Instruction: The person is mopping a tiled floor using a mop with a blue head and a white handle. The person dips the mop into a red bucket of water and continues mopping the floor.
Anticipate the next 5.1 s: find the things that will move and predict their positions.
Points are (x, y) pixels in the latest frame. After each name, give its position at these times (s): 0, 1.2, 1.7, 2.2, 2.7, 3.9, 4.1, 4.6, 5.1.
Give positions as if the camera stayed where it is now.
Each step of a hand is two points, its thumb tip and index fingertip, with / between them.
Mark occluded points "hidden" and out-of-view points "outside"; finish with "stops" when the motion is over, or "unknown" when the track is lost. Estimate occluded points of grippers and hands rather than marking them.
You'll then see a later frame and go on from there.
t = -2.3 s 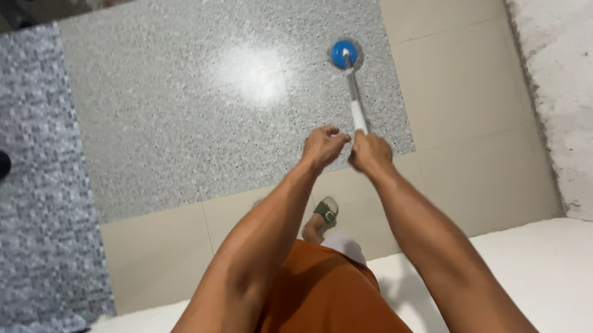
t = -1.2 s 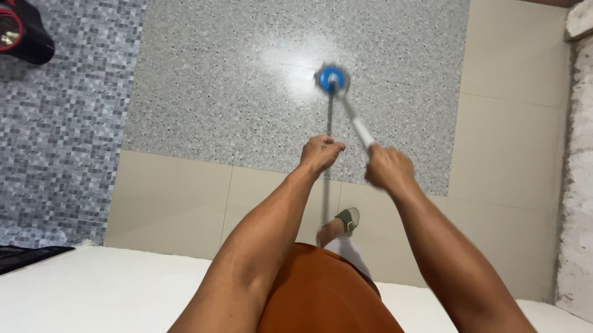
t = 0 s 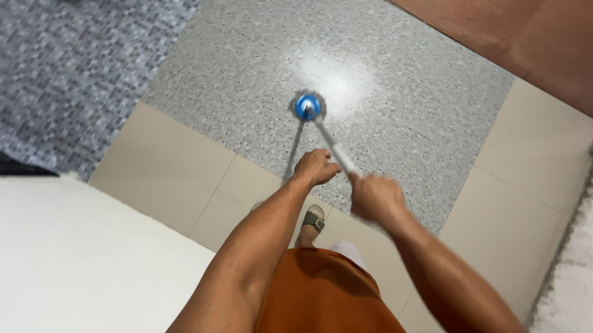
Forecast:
mop with blue head and white handle: (326, 135) (286, 141) (247, 75) (204, 93) (178, 97) (145, 19) (125, 50) (138, 39) (152, 24)
left hand: (342, 169)/(329, 157) (311, 158)/(297, 152) (261, 141)/(254, 127) (220, 130)/(216, 119) (211, 122)/(206, 117) (133, 89)/(134, 78) (124, 100)/(126, 97) (135, 86)/(140, 81) (167, 67)/(169, 54)
right hand: (360, 193)/(358, 182) (337, 175)/(330, 162) (273, 126)/(277, 115) (252, 132)/(250, 118) (212, 149)/(213, 140) (178, 80)/(178, 68) (151, 105)/(155, 98) (172, 94)/(176, 86) (161, 71)/(169, 67)

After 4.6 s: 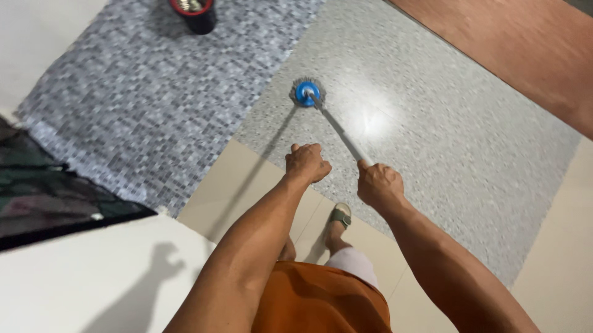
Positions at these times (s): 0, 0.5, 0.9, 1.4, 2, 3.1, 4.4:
mop with blue head and white handle: (334, 122) (368, 119) (395, 86) (398, 89) (389, 94) (414, 89) (415, 126)
left hand: (322, 165)/(317, 156) (358, 150)/(350, 133) (375, 127)/(365, 111) (383, 114)/(379, 108) (368, 94)/(367, 88) (375, 141)/(406, 118) (383, 151)/(380, 153)
right hand: (368, 179)/(364, 168) (379, 165)/(379, 158) (400, 148)/(400, 143) (402, 142)/(402, 133) (380, 151)/(383, 147) (384, 129)/(399, 125) (417, 168)/(427, 161)

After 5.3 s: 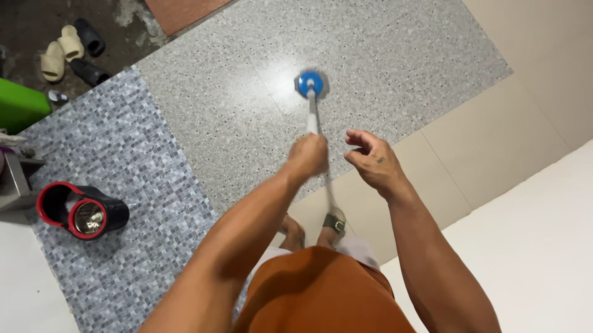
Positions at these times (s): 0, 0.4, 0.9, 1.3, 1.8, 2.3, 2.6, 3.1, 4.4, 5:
mop with blue head and white handle: (312, 108) (322, 108) (337, 110) (350, 116) (366, 73) (374, 55) (377, 45) (393, 51) (479, 59) (505, 76)
left hand: (319, 156)/(319, 152) (315, 158)/(315, 153) (324, 171)/(327, 162) (329, 186)/(335, 172) (356, 127)/(358, 122) (364, 110)/(368, 108) (362, 98)/(364, 94) (380, 102)/(382, 98) (452, 116)/(453, 109) (471, 129)/(472, 122)
right hand: (348, 154)/(349, 135) (344, 154)/(344, 134) (353, 152)/(352, 133) (375, 146)/(375, 128) (387, 98)/(389, 83) (399, 83)/(405, 70) (406, 83)/(414, 68) (421, 87)/(429, 74) (526, 98)/(529, 86) (566, 116)/(567, 104)

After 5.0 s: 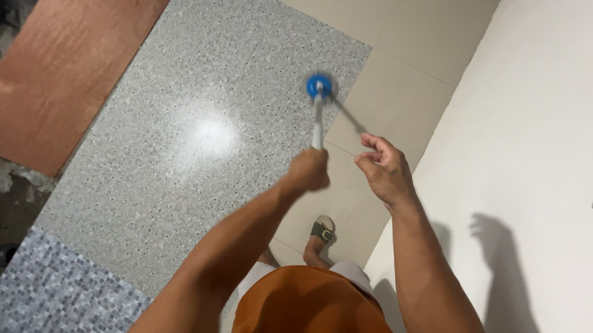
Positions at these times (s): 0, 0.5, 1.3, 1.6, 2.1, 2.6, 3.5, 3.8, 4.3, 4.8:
mop with blue head and white handle: (319, 115) (339, 88) (352, 29) (356, 15) outside outside outside outside outside outside
left hand: (318, 173)/(318, 164) (337, 141)/(335, 130) (367, 73)/(362, 74) (366, 51)/(369, 62) (377, 9)/(368, 18) outside outside outside outside outside
right hand: (357, 157)/(362, 136) (379, 155)/(385, 132) (354, 80)/(365, 57) (360, 61)/(370, 49) (391, 11)/(394, 14) outside outside outside outside outside

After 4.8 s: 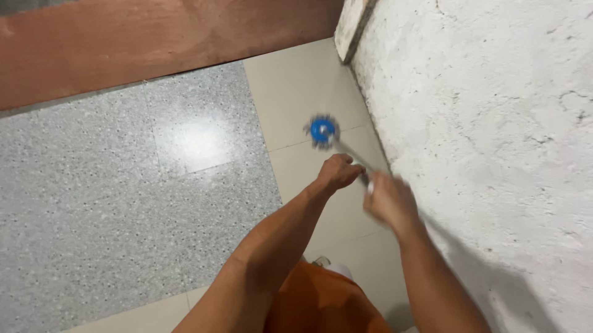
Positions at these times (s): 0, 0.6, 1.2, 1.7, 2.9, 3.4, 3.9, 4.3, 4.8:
mop with blue head and white handle: (343, 148) (305, 120) (314, 102) (281, 83) (212, 177) (236, 211) (248, 230) (265, 267) (314, 315)
left hand: (359, 172)/(348, 168) (341, 129)/(327, 126) (332, 112)/(321, 116) (312, 117)/(300, 122) (245, 165)/(249, 167) (258, 190)/(260, 191) (272, 232)/(275, 231) (289, 257)/(289, 257) (284, 286)/(286, 281)
right hand: (369, 189)/(372, 178) (363, 179)/(359, 164) (361, 147)/(354, 139) (313, 122)/(314, 110) (278, 190)/(272, 181) (306, 209)/(298, 205) (310, 231)/(300, 227) (314, 252)/(305, 247) (355, 306)/(342, 297)

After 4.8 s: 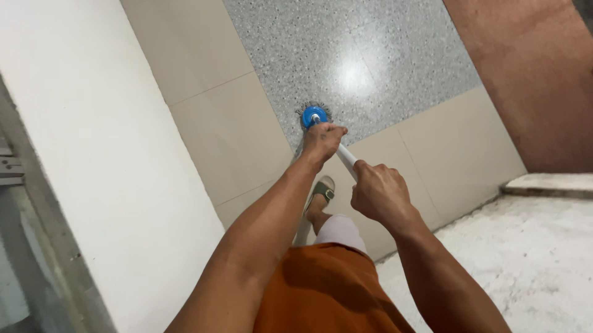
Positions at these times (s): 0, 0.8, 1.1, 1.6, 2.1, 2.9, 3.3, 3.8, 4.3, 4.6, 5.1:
mop with blue head and white handle: (343, 152) (355, 67) (331, 13) outside outside outside outside outside outside outside outside
left hand: (346, 129)/(342, 133) (349, 62)/(343, 68) (360, 25)/(357, 34) outside outside outside outside outside outside outside outside
right hand: (360, 188)/(363, 176) (387, 107)/(381, 97) (363, 62)/(360, 54) (332, 9)/(330, 9) (322, 24)/(318, 19) outside outside outside outside outside outside

